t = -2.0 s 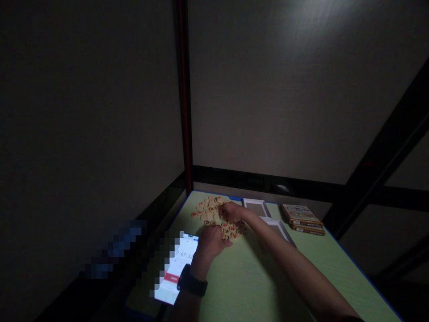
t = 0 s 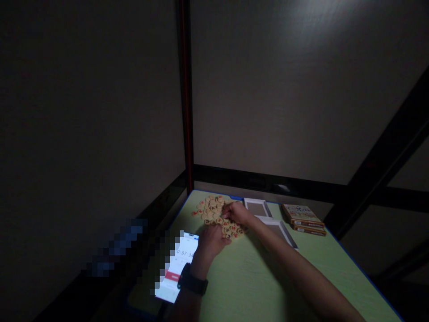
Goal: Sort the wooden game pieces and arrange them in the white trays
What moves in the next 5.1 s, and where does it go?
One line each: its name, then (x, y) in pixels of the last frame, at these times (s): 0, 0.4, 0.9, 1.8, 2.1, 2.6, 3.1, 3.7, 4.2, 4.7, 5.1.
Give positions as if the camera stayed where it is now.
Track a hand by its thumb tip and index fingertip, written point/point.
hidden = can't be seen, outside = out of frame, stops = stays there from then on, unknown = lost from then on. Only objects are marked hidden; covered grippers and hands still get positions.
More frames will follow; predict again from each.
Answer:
right hand: (226, 216)/(224, 218) (230, 209)/(227, 211) (230, 213)/(225, 211) (237, 212)/(229, 214) (236, 211)/(229, 213) (234, 206)/(230, 208) (238, 212)/(232, 210) (240, 211)/(233, 214) (240, 215)/(236, 209) (240, 211)/(236, 210) (239, 210)/(237, 211)

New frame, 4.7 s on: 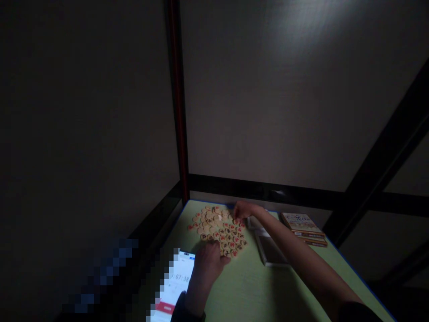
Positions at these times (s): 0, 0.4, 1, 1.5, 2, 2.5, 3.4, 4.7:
right hand: (238, 223)/(234, 221) (237, 221)/(235, 222) (236, 216)/(230, 219) (237, 216)/(232, 221) (232, 214)/(228, 216) (241, 217)/(237, 221) (225, 216)/(218, 211) (234, 217)/(228, 218)

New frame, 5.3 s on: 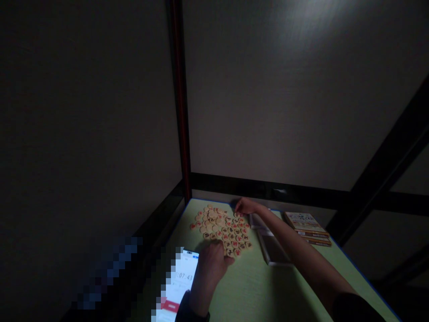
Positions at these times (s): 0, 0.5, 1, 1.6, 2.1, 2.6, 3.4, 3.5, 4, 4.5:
round wooden game piece: hidden hidden hidden hidden hidden hidden hidden hidden (221, 218) (210, 222)
left hand: (230, 260)/(223, 253) (231, 261)/(223, 253) (230, 261)/(223, 253) (231, 260)/(223, 253) (231, 260)/(223, 252) (230, 260)/(223, 253) (229, 259)/(224, 253) (229, 258)/(224, 252) (220, 234)/(220, 220) (209, 228)/(212, 224)
right hand: (239, 214)/(234, 216) (230, 220)/(227, 219) (233, 215)/(229, 216) (228, 218)/(223, 218) (230, 217)/(225, 218) (222, 220)/(218, 219) (220, 228)/(212, 218) (220, 227)/(212, 218) (219, 225)/(223, 217) (226, 225)/(222, 217)

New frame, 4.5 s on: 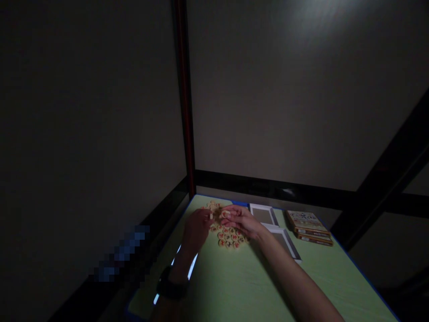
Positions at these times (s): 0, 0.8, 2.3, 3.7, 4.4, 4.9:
round wooden game piece: (225, 215) (226, 222) (223, 227) hidden hidden hidden
left hand: (210, 221)/(213, 218) (209, 236)/(213, 239) (213, 247)/(213, 241) (226, 272)/(228, 265) (224, 269)/(225, 258) unknown
right hand: (225, 218)/(223, 212) (222, 228)/(222, 223) (218, 231)/(220, 226) (219, 208)/(213, 206) (223, 209)/(218, 211) (226, 212)/(222, 215)

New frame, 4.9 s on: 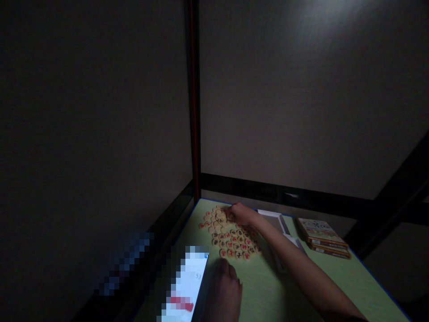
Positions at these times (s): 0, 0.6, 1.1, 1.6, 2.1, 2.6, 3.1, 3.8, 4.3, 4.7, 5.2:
round wooden game piece: hidden hidden hidden hidden (222, 227) (221, 232) (216, 234) hidden hidden hidden hidden
round wooden game piece: hidden hidden hidden hidden hidden hidden hidden (222, 236) (219, 242) (216, 247) hidden
right hand: (233, 219)/(229, 221) (233, 225)/(228, 226) (230, 224)/(225, 221) (223, 231)/(219, 222) (222, 229)/(219, 224) (217, 232)/(217, 230) (213, 236)/(215, 230) (222, 245)/(217, 236) unknown

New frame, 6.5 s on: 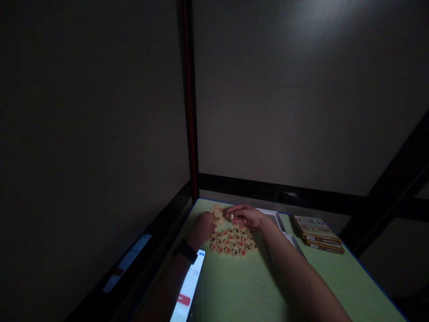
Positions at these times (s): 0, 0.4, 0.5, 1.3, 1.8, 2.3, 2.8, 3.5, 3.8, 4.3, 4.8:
left hand: (213, 225)/(213, 224) (213, 224)/(214, 224) (213, 225)/(215, 223) (206, 221)/(209, 222) (199, 222)/(203, 221) (195, 229)/(201, 231) (198, 235)/(196, 241) (204, 241)/(200, 240) (201, 233)/(200, 234) (205, 229)/(209, 232) (205, 229)/(206, 235)
right hand: (229, 216)/(226, 215) (229, 224)/(225, 224) (232, 227)/(226, 227) (220, 223)/(217, 220) (225, 228)/(223, 228) unknown

